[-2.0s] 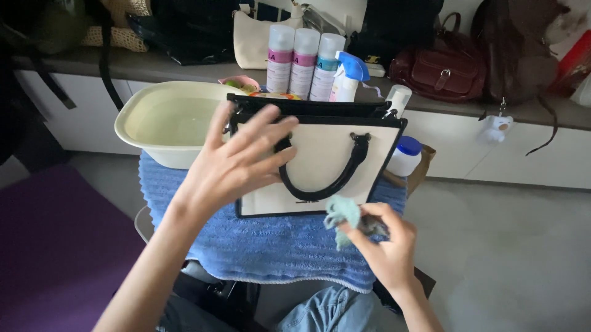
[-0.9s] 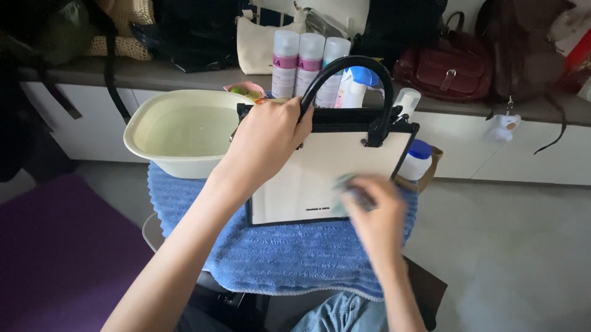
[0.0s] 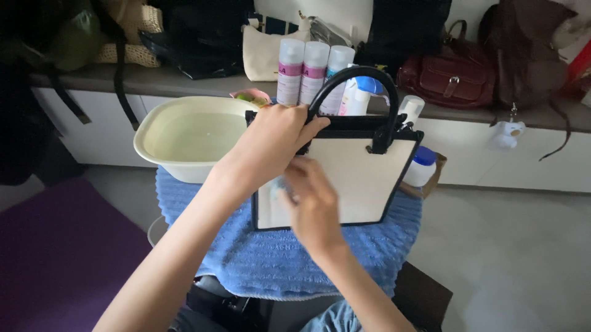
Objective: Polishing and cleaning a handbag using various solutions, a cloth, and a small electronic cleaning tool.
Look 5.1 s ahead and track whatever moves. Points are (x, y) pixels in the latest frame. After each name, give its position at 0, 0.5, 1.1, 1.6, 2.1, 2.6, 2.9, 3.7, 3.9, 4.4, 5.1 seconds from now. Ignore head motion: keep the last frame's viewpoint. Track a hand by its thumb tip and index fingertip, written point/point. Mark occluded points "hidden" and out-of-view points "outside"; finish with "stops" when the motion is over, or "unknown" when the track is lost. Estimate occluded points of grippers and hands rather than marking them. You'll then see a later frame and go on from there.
small green-grey cloth: (282, 187) (387, 201) (323, 136) (343, 146) (342, 201) (431, 198) (427, 196) (414, 190) stops
white plastic jar: (420, 170) (420, 170) (420, 170) (420, 170) (420, 170) (420, 170) (420, 170) (423, 218) (386, 255) (339, 259) (341, 255)
blue jar lid: (424, 155) (424, 155) (424, 155) (424, 155) (424, 155) (424, 155) (424, 155) (445, 209) (392, 245) (349, 244) (354, 238)
left hand: (322, 121)/(301, 134) (321, 146)/(308, 136) (350, 229)/(330, 224) (339, 230)/(323, 222) (350, 234)/(327, 228) (330, 228)/(336, 227) (329, 228)/(339, 219) (408, 286)/(377, 207) (412, 284)/(371, 219) (362, 288)/(340, 222) (366, 282)/(347, 221)
right hand: (280, 186)/(278, 170) (384, 205)/(384, 190) (331, 149)/(317, 132) (351, 150)/(336, 137) (351, 212)/(346, 204) (435, 199)/(436, 194) (428, 181)/(422, 170) (403, 232)/(427, 185) (368, 280)/(375, 218) (329, 244)/(342, 224) (351, 260)/(331, 227)

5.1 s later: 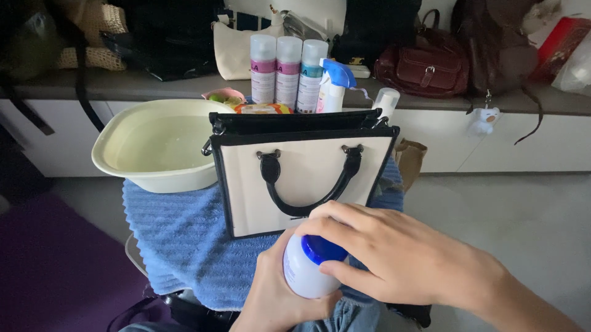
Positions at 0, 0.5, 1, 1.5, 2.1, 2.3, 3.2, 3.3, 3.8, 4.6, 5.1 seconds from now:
white plastic jar: (313, 265) (316, 261) (311, 265) (298, 253) (293, 253) (293, 253) (294, 255) (293, 255) (293, 255) (292, 256) (289, 258)
blue jar lid: (324, 247) (329, 242) (368, 220) (388, 207) (378, 204) (378, 204) (378, 204) (378, 204) (378, 204) (321, 244) (298, 241)
left hand: (342, 290)/(321, 225) (337, 288)/(322, 229) (332, 296)/(317, 233) (321, 281)/(298, 226) (313, 276)/(291, 224) (304, 278)/(294, 231) (311, 281)/(292, 228) (312, 281)/(293, 229) (312, 280)/(291, 228) (310, 279)/(295, 230) (306, 280)/(294, 233)
right hand: (323, 269)/(301, 235) (309, 263)/(321, 244) (359, 254)/(343, 212) (380, 216)/(398, 198) (334, 259)/(308, 237) (285, 273)/(298, 247) (307, 219)/(306, 168) (309, 217)/(308, 173) (387, 203)/(409, 175) (299, 261)/(310, 218) (275, 268)/(298, 226)

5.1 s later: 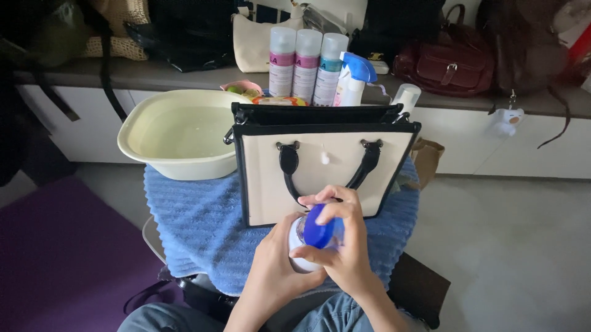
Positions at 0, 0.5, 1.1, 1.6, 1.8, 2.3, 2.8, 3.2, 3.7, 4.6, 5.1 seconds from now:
white plastic jar: (307, 245) (308, 246) (306, 255) (309, 245) (310, 242) (180, 202) (172, 187) (160, 186) stops
blue jar lid: (319, 227) (311, 232) (313, 239) (312, 231) (311, 228) (170, 189) (166, 175) stops
left hand: (323, 268)/(312, 221) (322, 263)/(311, 220) (325, 268)/(313, 216) (323, 256)/(307, 217) (329, 262)/(311, 217) (206, 215)/(159, 181) (194, 201)/(146, 177) (182, 195)/(123, 187) (264, 195)/(257, 176) (283, 208)/(305, 178) (295, 122)/(304, 106)
right hand: (295, 253)/(319, 214) (294, 244)/(292, 214) (297, 245)/(282, 234) (295, 237)/(294, 212) (309, 249)/(316, 208) (366, 257)/(361, 246) (360, 254)/(352, 240) (367, 242)/(357, 224) (294, 218)/(311, 164) (493, 251)/(463, 187) (298, 203)/(304, 158)

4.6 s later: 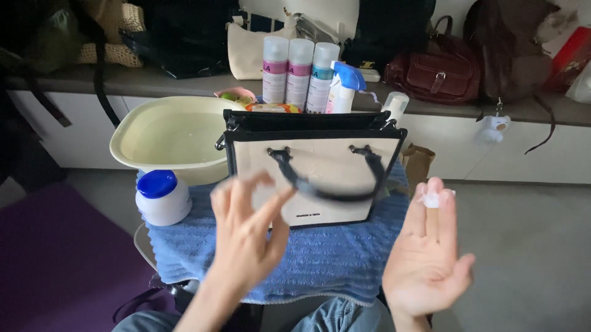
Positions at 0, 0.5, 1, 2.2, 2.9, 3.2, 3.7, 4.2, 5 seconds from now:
left hand: (272, 217)/(293, 187) (283, 132)/(292, 117) (288, 136)/(295, 115) (286, 132)/(296, 107) stops
right hand: (474, 258)/(445, 195) (288, 211)/(294, 166) (284, 214)/(276, 176) (307, 219)/(288, 203) (357, 208)/(339, 194) (359, 205)/(345, 175) (345, 229)/(334, 212) (370, 213)/(349, 202) (354, 226)/(337, 214)

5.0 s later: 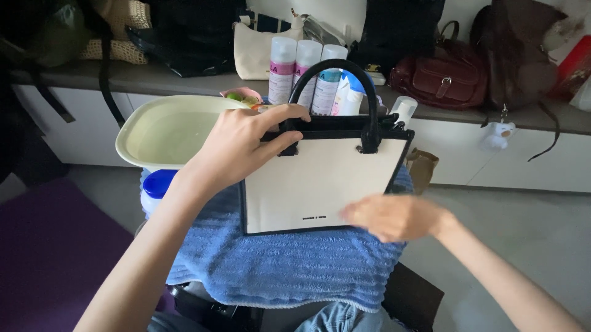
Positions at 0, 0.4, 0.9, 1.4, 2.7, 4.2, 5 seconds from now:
left hand: (300, 135)/(307, 111) (299, 135)/(307, 111) (300, 134)/(308, 110) (300, 133)/(308, 113) (286, 125)/(305, 122) (284, 126)/(313, 116) (289, 135)/(301, 75)
right hand: (361, 232)/(344, 219) (333, 243)/(309, 227) (301, 246)/(277, 233) (367, 246)/(344, 227) (252, 233)/(230, 188) (358, 212)/(353, 196) (390, 107)/(386, 88)

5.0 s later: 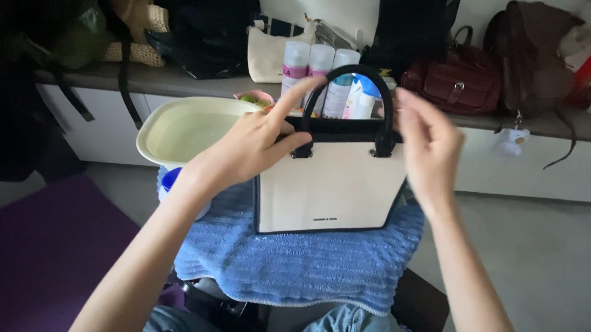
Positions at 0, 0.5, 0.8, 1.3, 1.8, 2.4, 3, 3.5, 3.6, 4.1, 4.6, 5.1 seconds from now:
left hand: (306, 135)/(320, 78) (308, 146)/(293, 137) (307, 147)/(298, 135) (309, 150)/(279, 142) (307, 152)/(304, 137) (308, 151)/(299, 136) (308, 152)/(299, 136) (308, 156)/(285, 143) (299, 159)/(297, 145) (284, 114)/(297, 137) (280, 108)/(300, 137) (263, 91)/(304, 121)
right hand: (404, 110)/(401, 91) (305, 112)/(296, 109) (367, 60)/(356, 89) (350, 69)/(348, 63) (309, 183)/(286, 117) (408, 77)/(377, 103) (404, 103)/(380, 116) (303, 76)/(323, 92) (293, 91)/(315, 100) (308, 89)/(329, 96) (402, 69)/(391, 124) (306, 117)/(315, 139)

